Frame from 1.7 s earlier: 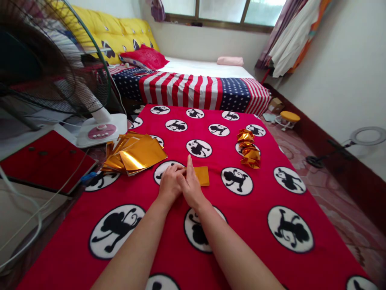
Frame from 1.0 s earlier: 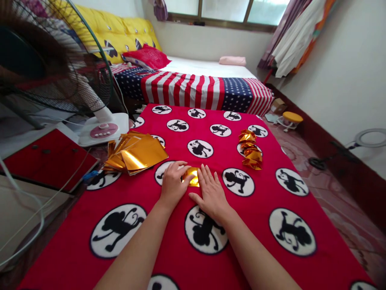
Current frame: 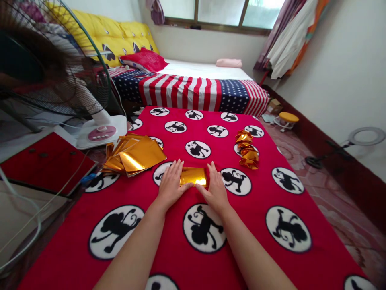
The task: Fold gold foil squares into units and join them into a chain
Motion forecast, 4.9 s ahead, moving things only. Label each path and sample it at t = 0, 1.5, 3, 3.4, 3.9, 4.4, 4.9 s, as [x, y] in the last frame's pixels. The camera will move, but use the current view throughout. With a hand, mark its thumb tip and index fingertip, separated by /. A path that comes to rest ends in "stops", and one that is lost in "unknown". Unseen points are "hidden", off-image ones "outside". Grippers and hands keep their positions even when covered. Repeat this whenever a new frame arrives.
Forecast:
left hand: [191, 182]/[185, 162] [177, 184]/[190, 177] [185, 176]/[185, 181] [185, 178]/[182, 179] [182, 175]/[181, 178] stops
right hand: [197, 184]/[206, 165] [207, 186]/[196, 183] [202, 178]/[204, 184] [205, 179]/[205, 182] stops

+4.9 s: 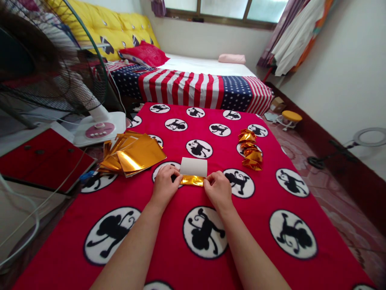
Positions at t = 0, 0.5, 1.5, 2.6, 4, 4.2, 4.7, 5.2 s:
left hand: [181, 175]/[180, 178] [181, 175]/[180, 178] [181, 175]/[180, 176] [182, 175]/[180, 179] [182, 181]/[184, 176] [187, 181]/[184, 177] [185, 182]/[184, 177] [182, 180]/[183, 176]
right hand: [208, 180]/[207, 184] [208, 180]/[208, 184] [209, 180]/[207, 179] [208, 180]/[205, 179] [207, 184]/[204, 180] [207, 184]/[204, 180] [201, 183]/[204, 180] [205, 183]/[204, 180]

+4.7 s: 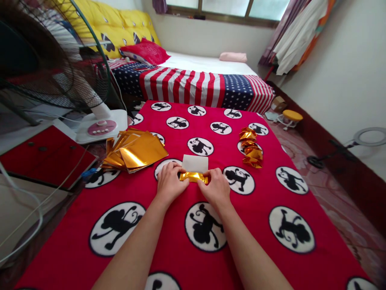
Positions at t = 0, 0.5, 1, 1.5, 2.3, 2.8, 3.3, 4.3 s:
gold foil square with white back: [195, 169] [195, 169] [194, 169] [195, 169] [196, 168] [200, 179] [196, 178] [198, 176]
left hand: [187, 179]/[186, 173] [183, 177]/[185, 173] [179, 175]/[185, 173] [178, 175]/[185, 173] [184, 173]/[186, 171] [190, 170]/[186, 165] [190, 173]/[191, 167] [192, 173]/[192, 175]
right hand: [202, 180]/[205, 177] [206, 180]/[205, 176] [208, 183]/[205, 177] [210, 184]/[205, 177] [210, 176]/[209, 176] [217, 171]/[221, 166] [204, 177]/[204, 171] [206, 175]/[208, 175]

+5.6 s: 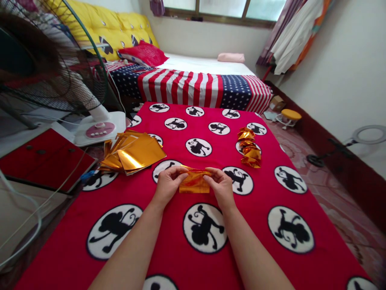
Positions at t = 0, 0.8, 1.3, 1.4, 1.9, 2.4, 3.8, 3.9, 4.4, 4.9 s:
gold foil square with white back: [195, 180] [195, 178] [195, 177] [195, 177] [195, 179] [195, 182] [195, 186] [194, 187] stops
left hand: [189, 175]/[188, 172] [188, 175]/[187, 171] [188, 176]/[188, 171] [189, 176]/[188, 171] [189, 175]/[188, 170] [188, 175]/[186, 170] [188, 175]/[186, 178] [187, 175]/[184, 178] [185, 179]/[182, 180] [183, 179]/[185, 178]
right hand: [204, 176]/[206, 170] [204, 176]/[208, 170] [206, 177]/[209, 173] [206, 177]/[210, 174] [207, 175]/[210, 176] [207, 175]/[209, 177] [206, 174]/[208, 176] [204, 174]/[206, 176] [202, 178]/[202, 180] [204, 179]/[200, 178]

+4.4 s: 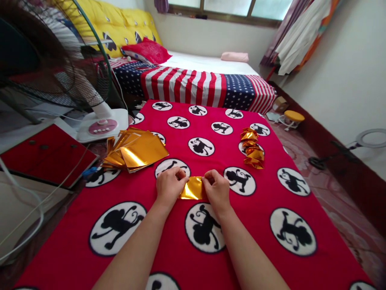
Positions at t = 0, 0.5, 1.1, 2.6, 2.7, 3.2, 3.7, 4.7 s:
right hand: [205, 178]/[204, 179] [207, 178]/[203, 178] [195, 177]/[201, 179] [200, 179]/[201, 179] [200, 179]/[201, 179] [205, 180]/[202, 179] [210, 180]/[202, 179] [205, 180]/[202, 179]

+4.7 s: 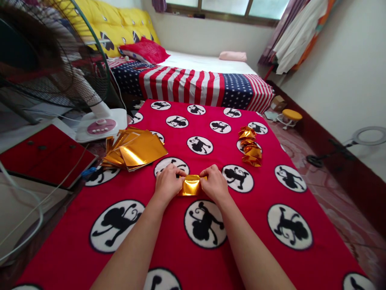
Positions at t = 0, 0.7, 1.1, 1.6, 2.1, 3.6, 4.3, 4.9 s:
gold foil square with white back: [191, 185] [190, 186] [192, 185] [192, 184] [193, 183] [191, 182] [187, 166] [190, 171]
left hand: [183, 177]/[185, 176] [187, 173]/[184, 177] [182, 176]/[181, 174] [184, 175]/[182, 174] [190, 173]/[190, 175] [181, 167]/[183, 170] [186, 165]/[188, 170] [183, 167]/[187, 167]
right hand: [204, 178]/[201, 177] [195, 174]/[202, 176] [209, 174]/[204, 173] [201, 176]/[201, 176] [201, 174]/[202, 175] [209, 174]/[207, 179] [204, 176]/[198, 171] [207, 174]/[204, 167]

